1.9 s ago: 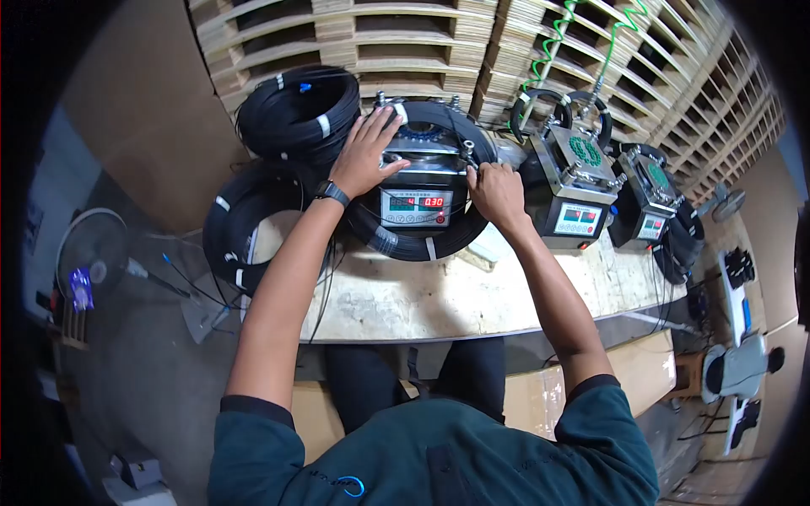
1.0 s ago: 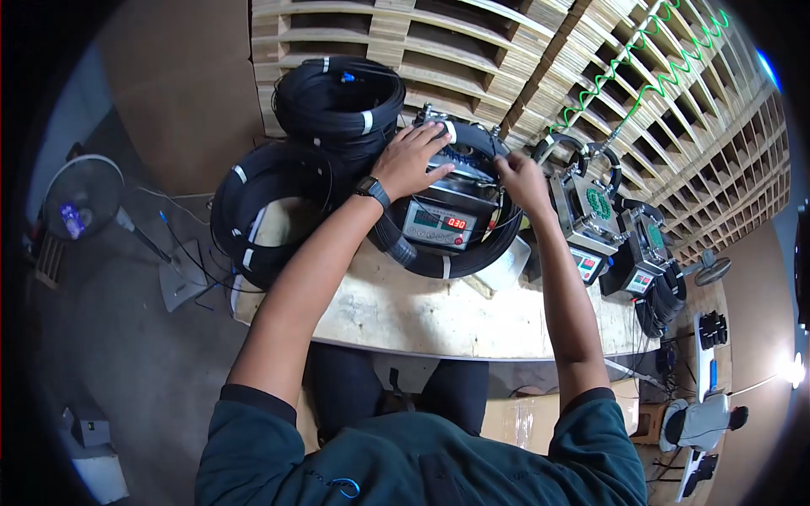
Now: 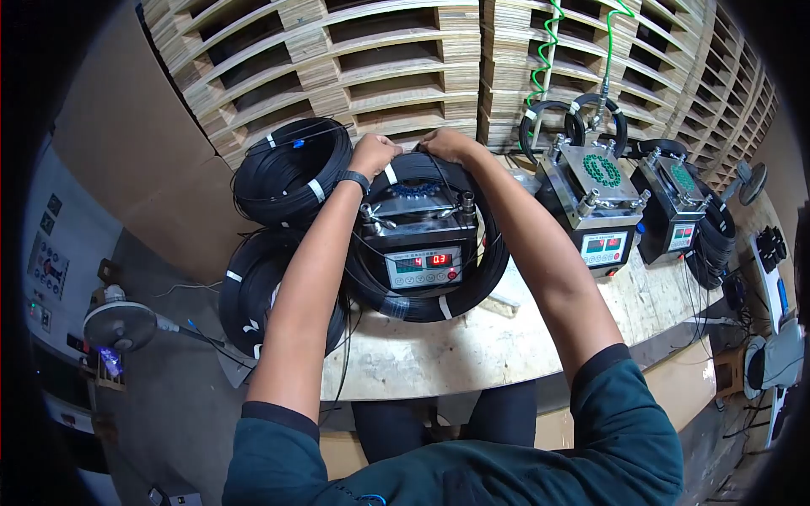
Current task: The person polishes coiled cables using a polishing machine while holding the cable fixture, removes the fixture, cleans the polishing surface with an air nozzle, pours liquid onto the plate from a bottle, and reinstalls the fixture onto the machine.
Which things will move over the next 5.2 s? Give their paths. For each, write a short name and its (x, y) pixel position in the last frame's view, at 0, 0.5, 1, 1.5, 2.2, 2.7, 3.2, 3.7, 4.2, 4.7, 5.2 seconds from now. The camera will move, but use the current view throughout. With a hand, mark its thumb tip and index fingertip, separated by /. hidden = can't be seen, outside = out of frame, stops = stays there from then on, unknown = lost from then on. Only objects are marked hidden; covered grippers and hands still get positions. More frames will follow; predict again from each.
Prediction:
black coiled cable with blue connectors: (424, 237) (422, 238) (419, 238) (416, 240) (428, 240) (427, 239) (422, 241) (414, 246) (410, 248) (415, 247) (420, 247)
left hand: (402, 150)/(397, 155) (402, 144)/(386, 161) (402, 147)/(389, 151) (402, 149)/(389, 158) (396, 159)/(390, 160) (401, 155)/(395, 164) (396, 131)/(389, 140) (388, 160)/(386, 158) (393, 151)/(393, 150) (399, 154)/(397, 140) (403, 164)/(401, 149)
right hand: (419, 148)/(415, 151) (412, 153)/(426, 146) (407, 143)/(425, 139) (421, 122)/(421, 135) (433, 117)/(426, 127) (435, 117)/(430, 130) (443, 117)/(439, 124) (437, 117)/(437, 116) (420, 126)/(419, 112) (408, 152)/(404, 142) (415, 161)/(415, 150)

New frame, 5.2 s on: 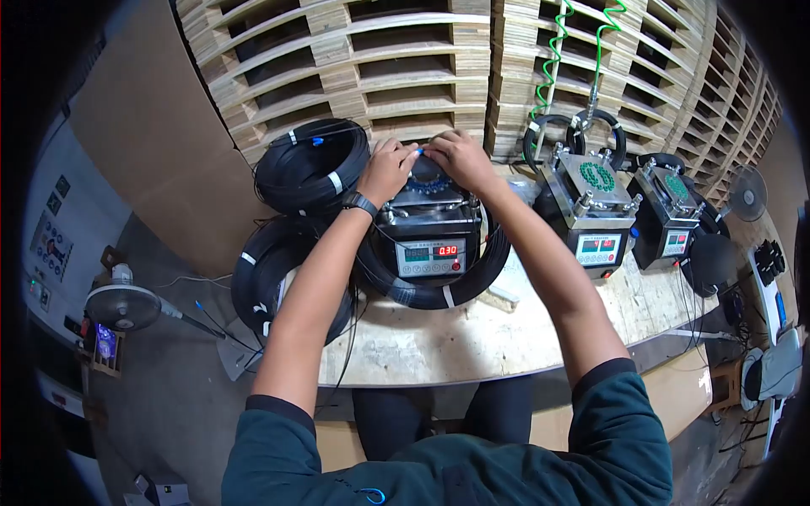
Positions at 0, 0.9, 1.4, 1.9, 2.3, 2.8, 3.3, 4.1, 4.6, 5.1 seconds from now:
black coiled cable with blue connectors: (430, 230) (422, 213) (440, 362) (439, 381) (435, 362) stops
square metal fixture plate with blue ring: (428, 185) (428, 185) (428, 185) (428, 185) (428, 185) (428, 185) (423, 173) (393, 153) (386, 139) (392, 139)
left hand: (418, 160)/(416, 147) (393, 158)/(402, 114) (421, 320)/(428, 283) (424, 336)/(425, 311) (422, 315)/(423, 294) (419, 298)/(415, 290) (398, 186)/(386, 179) (398, 192)/(394, 164) (391, 194)/(379, 160) (390, 198)/(378, 163)
right hand: (428, 158)/(428, 149) (438, 157)/(413, 119) (452, 320)/(437, 286) (442, 333)/(439, 309) (440, 312)/(442, 294) (451, 295)/(455, 285) (454, 172)/(460, 181) (387, 118)/(396, 125) (577, 113)/(586, 113) (591, 120)/(611, 122)

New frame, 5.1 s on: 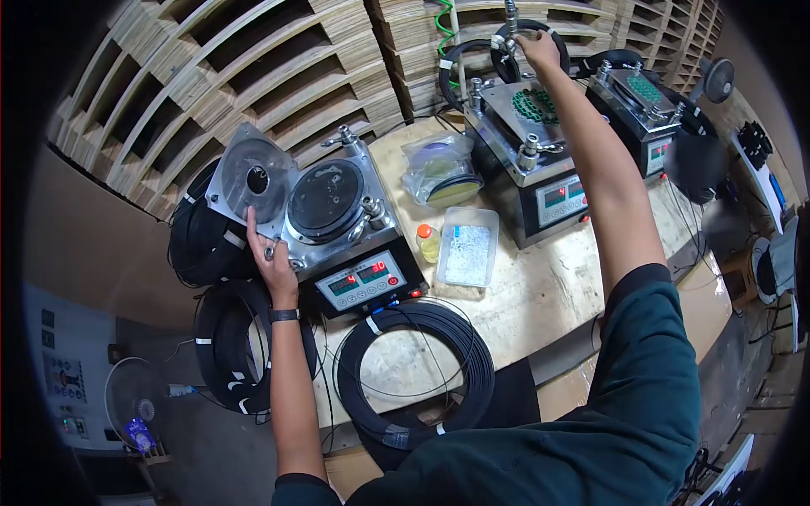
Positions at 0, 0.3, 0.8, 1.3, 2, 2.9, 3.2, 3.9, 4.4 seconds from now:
square metal fixture plate with blue ring: (254, 177) (252, 179) (250, 180) (244, 185) (242, 190) (242, 190) (246, 189) stops
metal air nozzle on green hose: (513, 40) (506, 32) (459, 43) (349, 89) (281, 179) (305, 166) (328, 169) (354, 192) (340, 200)
left hand: (282, 244)/(254, 210) (282, 245)/(253, 212) (282, 245)/(253, 210) (279, 246)/(246, 213) (279, 243)/(244, 216) (277, 242)/(247, 216) (282, 242)/(285, 222) (284, 241)/(294, 218) (285, 239)/(295, 216)
right hand: (511, 35)/(539, 30) (501, 25)/(512, 26) (454, 31)/(456, 26) (342, 56)/(335, 68) (268, 165)/(263, 161) (291, 147)/(291, 142) (315, 157)/(304, 152) (336, 178)/(326, 174) (319, 191)/(317, 189)

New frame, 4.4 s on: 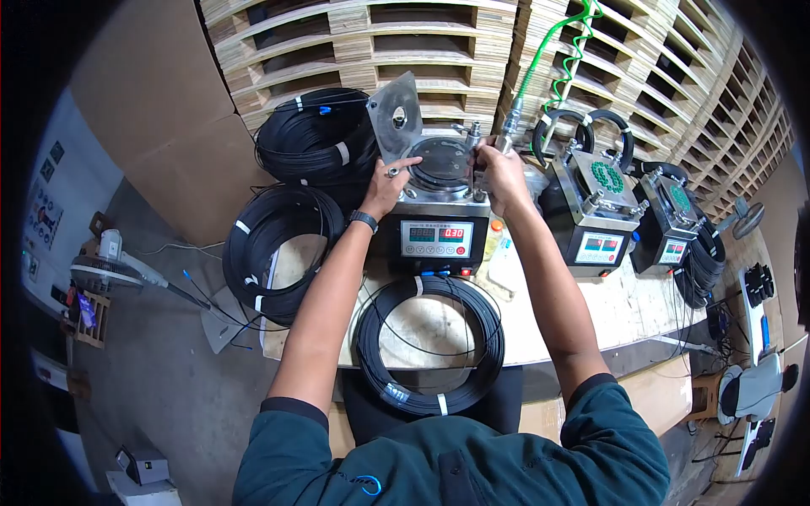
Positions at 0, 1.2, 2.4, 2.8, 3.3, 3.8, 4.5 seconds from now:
metal air nozzle on green hose: (489, 162) (520, 154) (483, 123) (458, 105) (491, 144) (500, 144) (431, 117)
dark round polishing pad: (442, 159) (442, 159) (442, 159) (442, 159) (442, 159) (442, 159) (415, 142)
left hand: (405, 172)/(419, 161) (405, 173)/(418, 162) (405, 174)/(418, 161) (404, 173)/(414, 179) (403, 174)/(406, 147) (410, 156)/(404, 136) (431, 159)/(400, 144)
right hand: (478, 148)/(477, 146) (511, 132)/(511, 135) (470, 107)/(467, 113) (457, 87)/(454, 86) (489, 129)/(481, 116) (499, 129)/(490, 115) (439, 95)/(432, 84)

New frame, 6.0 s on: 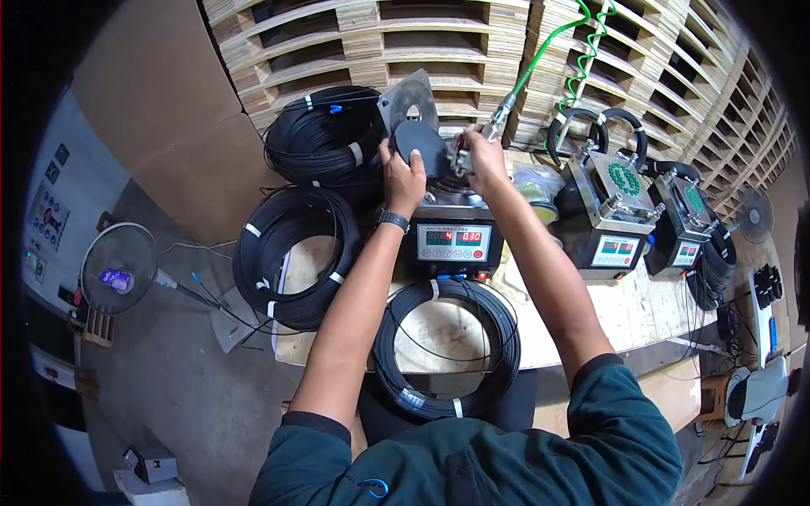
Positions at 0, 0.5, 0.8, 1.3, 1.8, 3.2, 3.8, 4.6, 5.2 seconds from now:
metal air nozzle on green hose: (468, 152) (478, 161) (479, 144) (493, 140) (472, 161) (538, 148) (524, 144) (509, 143) (592, 139)
right hand: (465, 131)/(463, 134) (472, 140)/(472, 144) (471, 120)/(471, 125) (485, 120)/(484, 119) (461, 143)/(464, 140) (509, 134)/(506, 145) (481, 130)/(476, 140) (489, 128)/(479, 114) (567, 134)/(568, 138)

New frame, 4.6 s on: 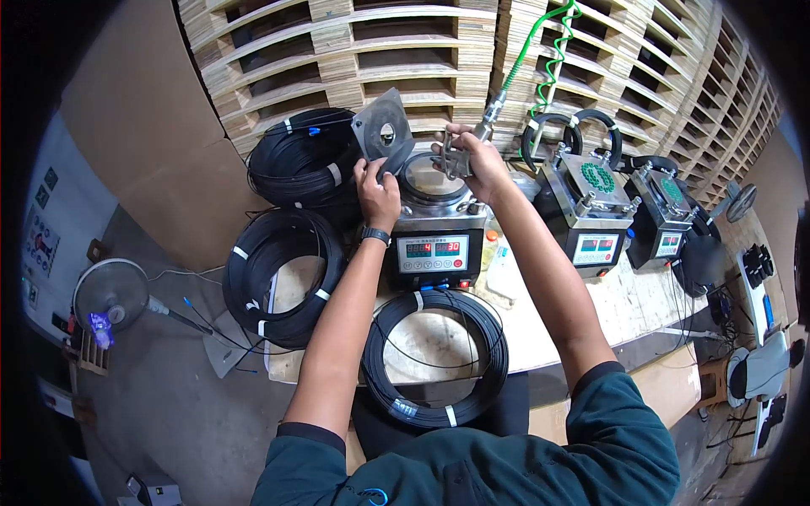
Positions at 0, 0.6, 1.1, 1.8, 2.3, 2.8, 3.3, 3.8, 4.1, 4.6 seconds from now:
metal air nozzle on green hose: (461, 152) (557, 142) (562, 140) (557, 132) stops
dark round polishing pad: (394, 161) (395, 162) (396, 159) (399, 163) (427, 163) (433, 172) stops
right hand: (457, 140)/(448, 128) (536, 139)/(537, 143) (541, 147)/(551, 141) (467, 137)/(462, 156) (444, 152)/(454, 164) (455, 168)/(465, 160) (437, 192)/(460, 154) (437, 197)/(458, 156) (438, 198)/(454, 156) (438, 189)/(454, 153)

